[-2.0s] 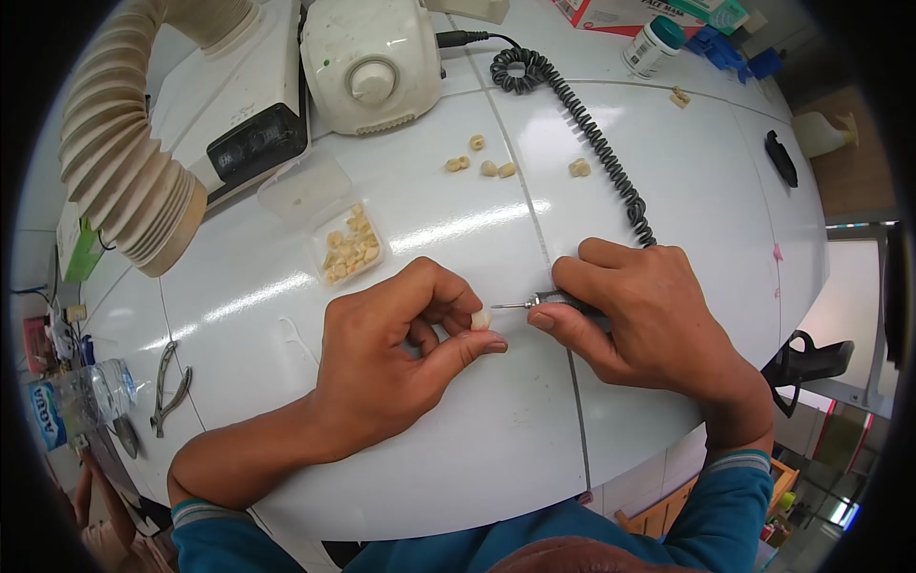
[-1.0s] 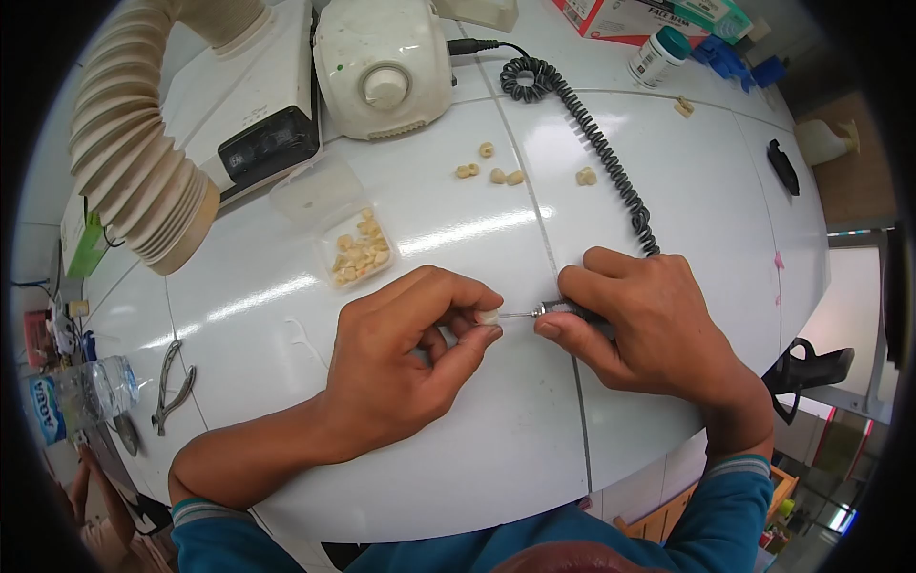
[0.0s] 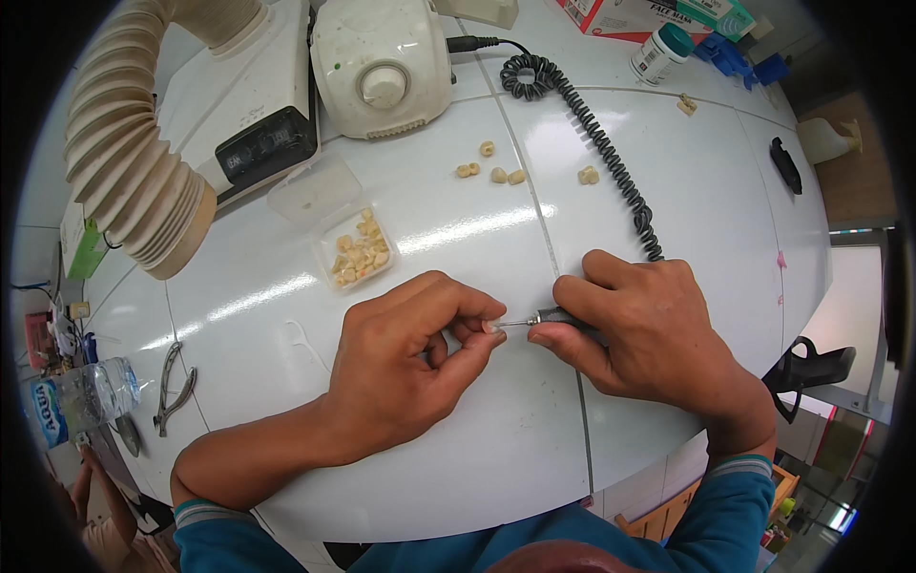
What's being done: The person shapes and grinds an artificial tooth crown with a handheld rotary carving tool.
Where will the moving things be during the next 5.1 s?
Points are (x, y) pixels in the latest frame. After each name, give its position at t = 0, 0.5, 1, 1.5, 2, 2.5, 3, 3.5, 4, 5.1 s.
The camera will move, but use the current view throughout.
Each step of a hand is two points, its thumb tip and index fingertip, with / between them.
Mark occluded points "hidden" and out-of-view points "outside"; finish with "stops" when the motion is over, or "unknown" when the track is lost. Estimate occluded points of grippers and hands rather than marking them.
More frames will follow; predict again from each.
ivory artificial tooth crown: (490, 327) (487, 328) (485, 330) (486, 326) (485, 318) (486, 322) (482, 317) (479, 304) stops
left hand: (489, 340)/(493, 316) (494, 343)/(479, 321) (504, 355)/(469, 325) (500, 350)/(472, 322) (485, 335)/(485, 311) (490, 335)/(481, 314) (485, 331)/(484, 309) (473, 318)/(480, 292) stops

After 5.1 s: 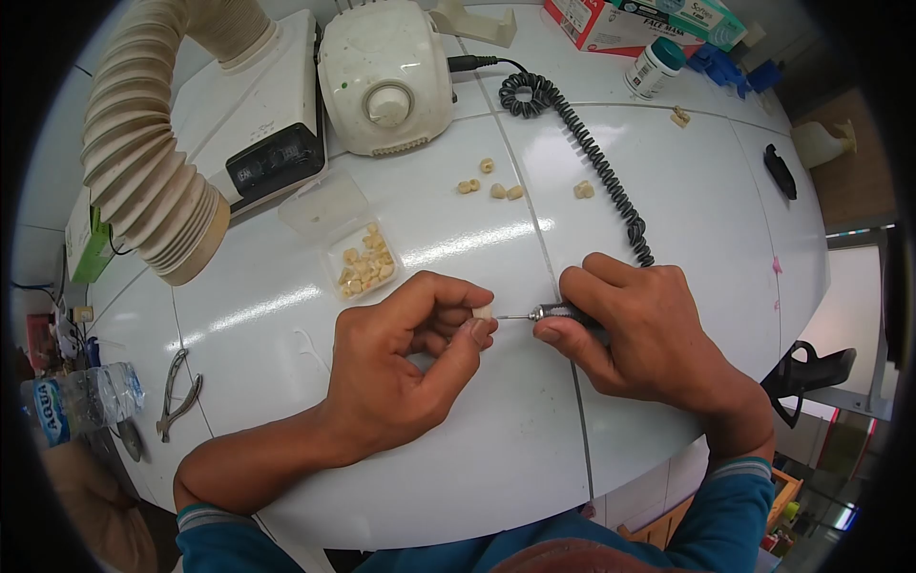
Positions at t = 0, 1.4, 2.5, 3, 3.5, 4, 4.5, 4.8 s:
ivory artificial tooth crown: (482, 312) (490, 330) (496, 334) stops
rotary carving handpiece with coiled cord: (563, 311) (557, 320) hidden hidden hidden (555, 320) (554, 328) (553, 330)
left hand: (474, 328)/(480, 302) (480, 345)/(486, 320) (497, 354)/(491, 326) stops

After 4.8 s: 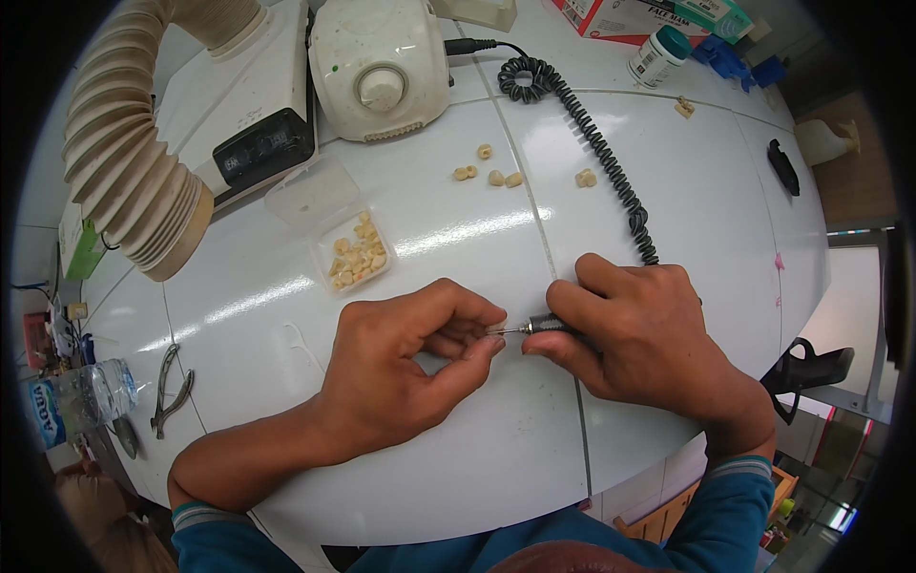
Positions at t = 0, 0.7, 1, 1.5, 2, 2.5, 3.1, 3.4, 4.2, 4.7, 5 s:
ivory artificial tooth crown: (494, 331) (490, 324) (488, 325) (492, 323) (486, 324) (480, 306) (477, 312) (477, 311) (481, 317) stops
rotary carving handpiece with coiled cord: (552, 324) (557, 314) (555, 318) (550, 319) (561, 309) (572, 299) (572, 307) (567, 309) (561, 309) (568, 302) (568, 304)
left hand: (491, 348)/(489, 321) (492, 345)/(489, 313) (494, 350)/(491, 313) (494, 346)/(493, 313) (489, 346)/(483, 317) (477, 322)/(487, 290) (471, 326)/(469, 300) (469, 321)/(476, 300) (479, 333)/(472, 305) (473, 330)/(476, 305) (482, 333)/(474, 305)
right hand: (532, 350)/(574, 319) (535, 342)/(577, 313) (532, 345)/(577, 316) (530, 346)/(573, 318) (540, 330)/(580, 312) (550, 317)/(585, 310) (549, 327)/(586, 310) stops

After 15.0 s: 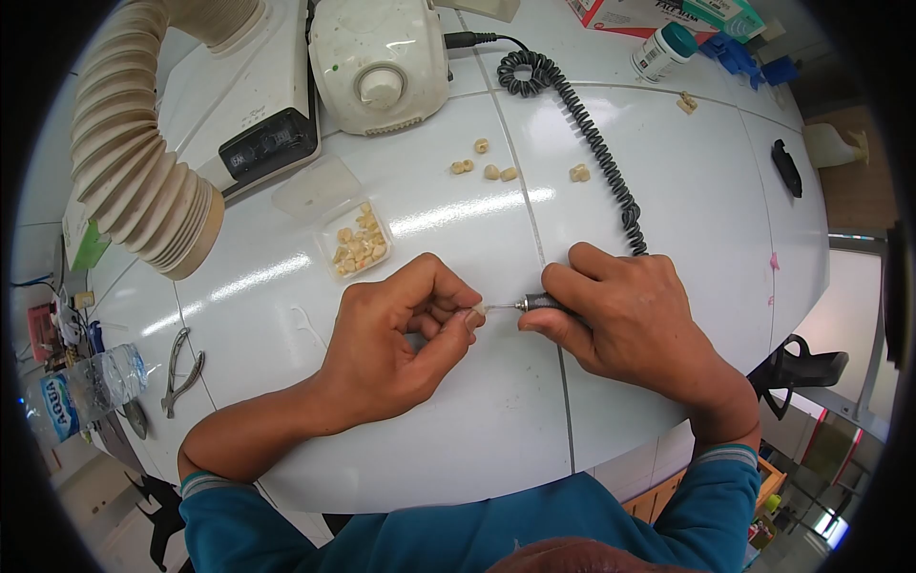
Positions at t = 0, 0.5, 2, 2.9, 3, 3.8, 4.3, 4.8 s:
left hand: (464, 318)/(464, 306) (467, 319)/(467, 306) (473, 305)/(471, 285) (478, 313)/(473, 292) (477, 314)/(472, 293) (478, 315)/(470, 294) stops

